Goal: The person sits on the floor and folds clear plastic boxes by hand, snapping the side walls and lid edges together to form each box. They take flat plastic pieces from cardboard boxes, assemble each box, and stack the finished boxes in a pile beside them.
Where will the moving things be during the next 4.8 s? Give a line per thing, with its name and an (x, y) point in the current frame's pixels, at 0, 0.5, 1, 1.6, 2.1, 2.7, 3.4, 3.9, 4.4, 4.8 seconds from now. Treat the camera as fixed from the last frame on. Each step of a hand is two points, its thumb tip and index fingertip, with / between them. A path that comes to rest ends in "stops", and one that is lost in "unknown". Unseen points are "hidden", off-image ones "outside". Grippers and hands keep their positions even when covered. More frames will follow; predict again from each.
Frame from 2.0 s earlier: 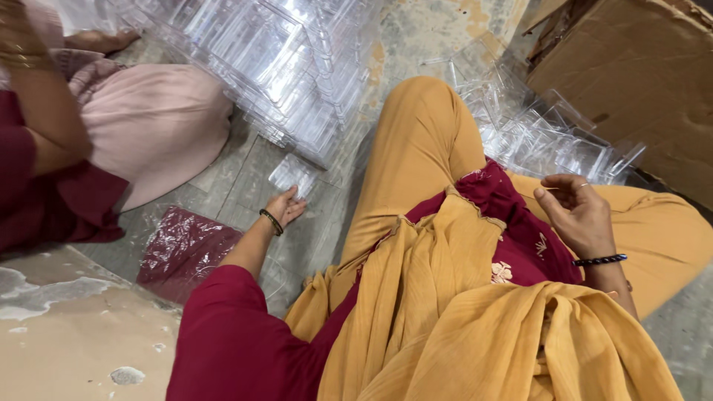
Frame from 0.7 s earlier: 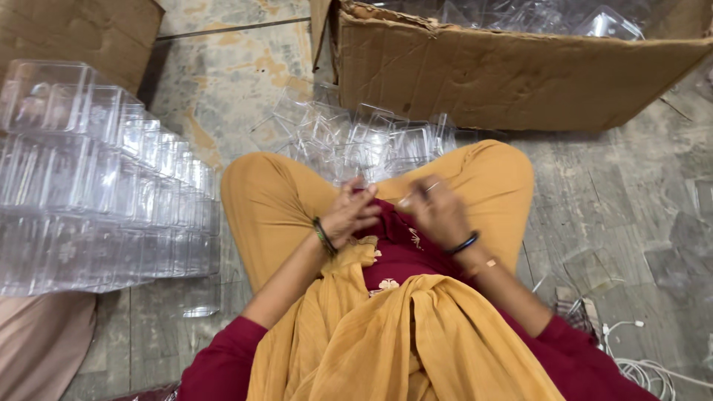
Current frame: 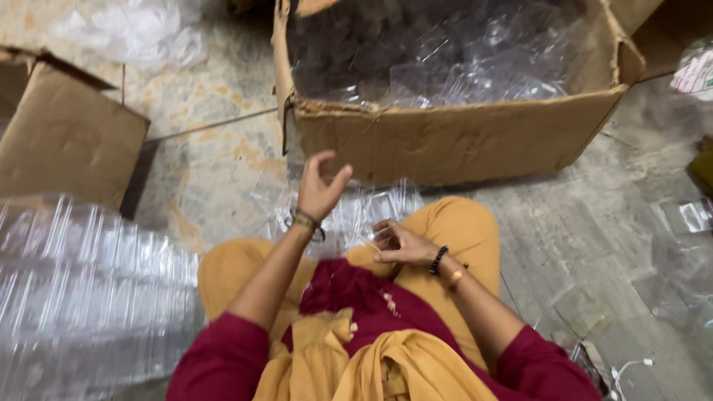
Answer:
clear plastic box: hidden hidden hidden hidden hidden hidden hidden hidden (542, 65) (562, 31)
clear plastic box: hidden hidden hidden hidden (416, 94) (410, 110) (359, 246) stops
clear plastic box base: hidden hidden (493, 43) (381, 228) (370, 251) stops
left hand: (348, 171)/(332, 155) (362, 107)/(350, 90) (366, 109)/(356, 104) (367, 105)/(358, 103) (370, 106)/(362, 104) (374, 106)/(366, 103) (371, 103)/(364, 103) stops
right hand: (377, 258)/(375, 230) (388, 245)/(387, 218) (471, 72)/(483, 39) (392, 229)/(375, 198) (407, 119)/(428, 102) (425, 138)/(434, 131) (386, 271)/(380, 250) (521, 122)/(538, 64) (507, 85)/(538, 39) (538, 48)/(582, 18)

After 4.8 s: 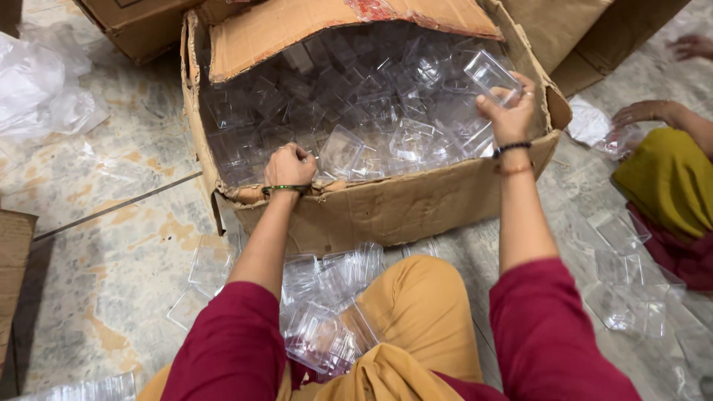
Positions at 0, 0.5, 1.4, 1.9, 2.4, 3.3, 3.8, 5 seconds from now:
clear plastic box: (494, 79) (423, 293) outside outside outside outside outside outside
clear plastic lid: hidden hidden hidden (254, 274) (295, 301) (308, 400) (308, 382) outside
left hand: (309, 156)/(304, 156) (277, 209)/(266, 194) outside/(239, 378) outside/(210, 358) outside/(221, 350) outside/(269, 382) (252, 391)/(260, 346) outside/(256, 369)
right hand: (474, 96)/(510, 66) (432, 258)/(427, 245) (321, 398)/(326, 390) (266, 298)/(264, 278) (306, 318)/(293, 270) outside/(304, 380) outside/(289, 373) outside/(292, 377)

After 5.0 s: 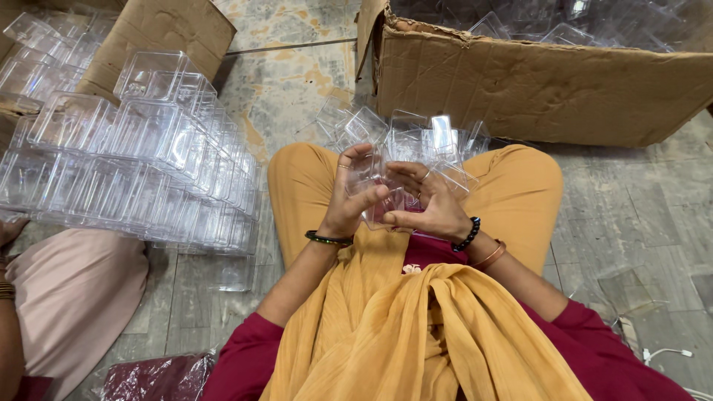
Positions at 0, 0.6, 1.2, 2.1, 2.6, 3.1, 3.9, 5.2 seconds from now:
clear plastic box: (372, 189) (367, 179) (350, 208) (206, 278) (208, 270) stops
clear plastic box: hidden hidden hidden (433, 213) (443, 212) (341, 200) (367, 195) (371, 202)
clear plastic lid: (388, 197) (384, 185) (373, 204) hidden hidden hidden hidden hidden
clear plastic lid: hidden hidden hidden hidden hidden (359, 127) (395, 180) (393, 198)
left hand: (383, 191)/(368, 149) (336, 158)/(366, 162) (358, 203)/(370, 197) (257, 289)/(232, 321) (375, 203)/(367, 187) (318, 215)/(341, 177) (345, 180)/(359, 157) (361, 171)/(388, 166)
right hand: (392, 220)/(391, 169) (384, 210)/(391, 163) (387, 222)/(378, 193) (444, 167)/(452, 153) (454, 192)/(454, 187) (360, 138)/(364, 135) (402, 181)/(399, 154) (400, 228)/(387, 177)

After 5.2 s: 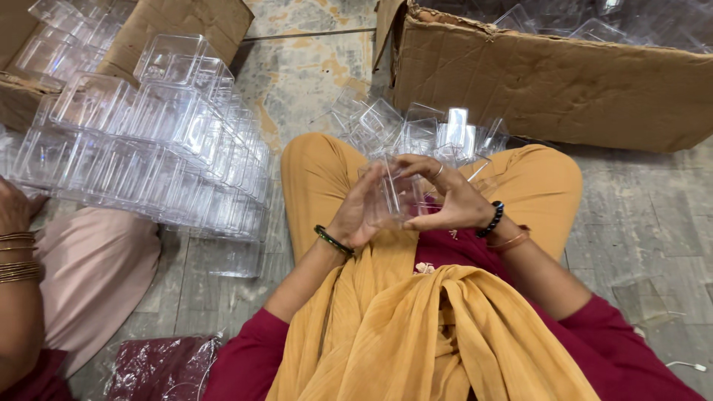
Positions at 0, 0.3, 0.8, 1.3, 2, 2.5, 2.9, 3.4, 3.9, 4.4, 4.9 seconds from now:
clear plastic box: (384, 198) (378, 182) (381, 184) (373, 182) (316, 224) (224, 277) (233, 271) (222, 261) (222, 261) hidden hidden
clear plastic box base: hidden hidden hidden hidden hidden hidden (428, 187) (376, 198) (342, 197) (372, 194) (372, 187)
clear plastic lid: (407, 195) (401, 187) (404, 189) (386, 186) hidden hidden hidden hidden hidden hidden hidden
clear plastic lid: hidden hidden hidden hidden hidden hidden hidden (349, 119) (344, 126) (402, 178) (408, 190)
left hand: (376, 166)/(403, 162) (402, 200)/(373, 147) (399, 203)/(384, 157) (371, 168)/(364, 146) (310, 234)/(304, 223) (215, 258)/(220, 269) (247, 278)/(228, 288) (381, 202)/(359, 160) (310, 184)/(349, 164) (344, 168)/(378, 153) (358, 167)/(364, 134)
right hand: (412, 226)/(402, 173) (407, 213)/(402, 166) (402, 213)/(401, 163) (400, 203)/(397, 162) (389, 225)/(388, 180) (427, 185)/(432, 159) (425, 181)/(430, 167) (390, 207)/(384, 205) (352, 152)/(346, 126) (404, 160)/(412, 140) (396, 205)/(406, 149)

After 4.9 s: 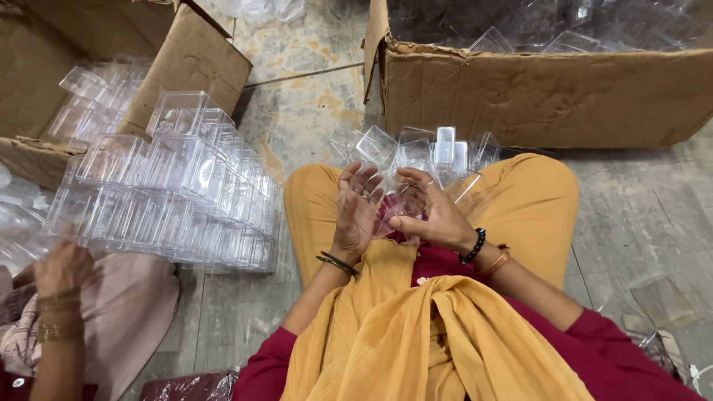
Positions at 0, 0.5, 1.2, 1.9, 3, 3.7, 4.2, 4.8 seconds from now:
clear plastic box base: (368, 209) (381, 205) (379, 210) (371, 202) (361, 200) (366, 214) (367, 223) (349, 215)
clear plastic lid: (401, 209) (402, 207) (397, 210) (391, 210) (377, 218) (385, 223) (386, 229) (386, 209)
left hand: (353, 193)/(357, 162) (394, 230)/(382, 175) (396, 236)/(378, 174) (372, 218)/(360, 164) (361, 196)/(354, 168) (370, 227)/(352, 177) (382, 247)/(363, 192) (330, 201)/(344, 175)
right hand: (393, 224)/(397, 171) (398, 243)/(402, 178) (394, 247)/(394, 172) (393, 241)/(389, 183) (395, 236)/(390, 197) (393, 243)/(382, 196) (389, 252)/(384, 207) (396, 246)/(392, 190)

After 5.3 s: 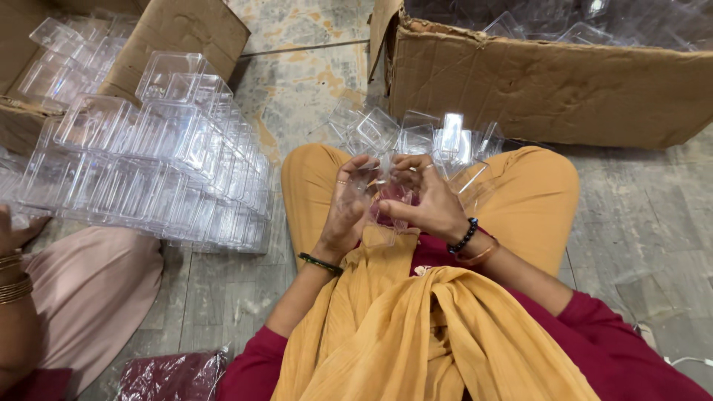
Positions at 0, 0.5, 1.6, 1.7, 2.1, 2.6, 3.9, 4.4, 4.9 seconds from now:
clear plastic box base: (365, 195) (370, 198) (372, 203) (373, 199) (367, 188) (402, 182) (445, 181) (402, 162) (396, 175)
clear plastic lid: (396, 205) (396, 200) (394, 219) (395, 215) (415, 225) (421, 236) (576, 291) hidden hidden
clear plastic lid: (470, 183) (470, 183) (470, 183) (470, 183) (470, 183) (470, 183) (466, 183) (437, 171) (439, 176)
left hand: (363, 206)/(364, 157) (386, 229)/(371, 160) (380, 223)/(373, 164) (381, 212)/(372, 161) (376, 181)/(358, 152) (411, 179)/(404, 158) (452, 189)/(446, 163) (406, 178)/(385, 134) (406, 192)/(398, 136)
right hand: (387, 206)/(399, 169) (396, 236)/(403, 186) (400, 218)/(408, 181) (401, 209)/(407, 177) (430, 255)/(399, 196) (424, 271)/(409, 219) (558, 308)/(578, 297) (420, 185)/(430, 154) (409, 208)/(428, 158)

